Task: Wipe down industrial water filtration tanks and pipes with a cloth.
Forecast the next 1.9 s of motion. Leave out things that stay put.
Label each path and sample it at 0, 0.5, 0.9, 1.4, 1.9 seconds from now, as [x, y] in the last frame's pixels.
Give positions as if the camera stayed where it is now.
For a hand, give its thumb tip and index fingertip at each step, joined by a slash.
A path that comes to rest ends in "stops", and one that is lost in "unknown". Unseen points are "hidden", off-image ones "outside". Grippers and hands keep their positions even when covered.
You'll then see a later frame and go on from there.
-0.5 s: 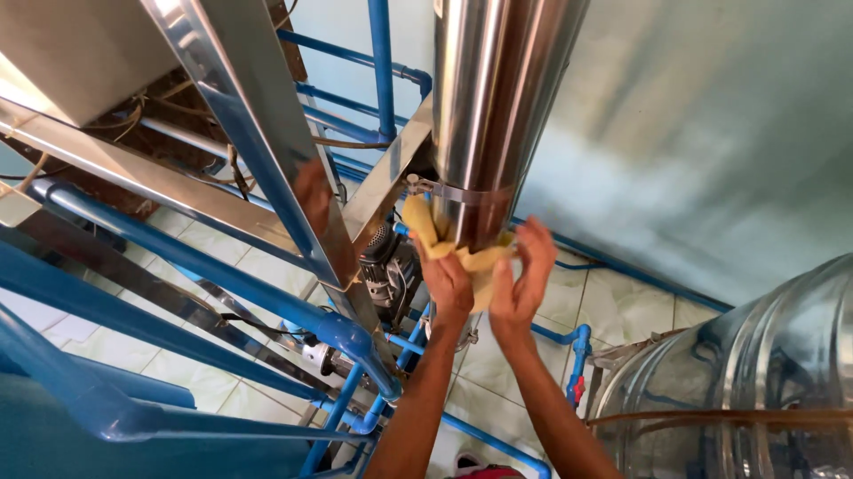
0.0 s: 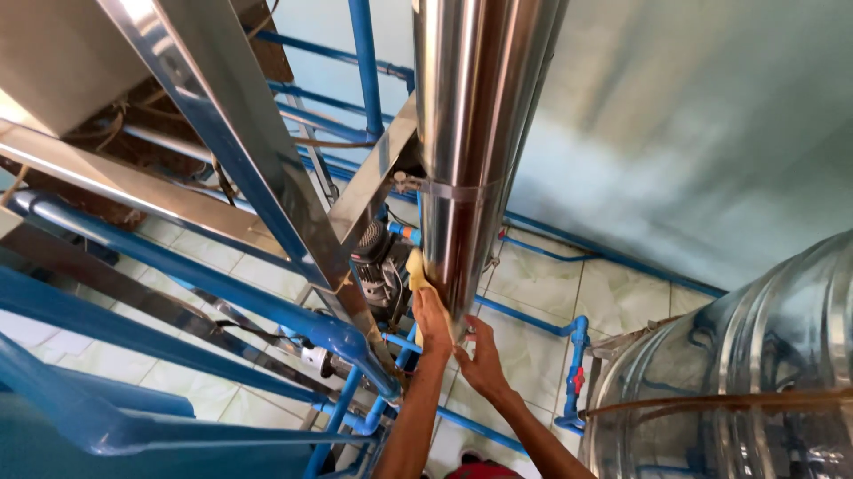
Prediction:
yellow cleaning cloth: [420, 279] [415, 278] [421, 315] [440, 335] [493, 399]
left hand: [428, 288]/[425, 278] [408, 210]/[421, 222] [410, 258]/[419, 257] [414, 325]/[436, 320] [461, 341]/[481, 341]
right hand: [454, 349]/[466, 316] [454, 343]/[453, 319] [457, 348]/[453, 330] [483, 334]/[488, 307] [493, 381]/[495, 398]

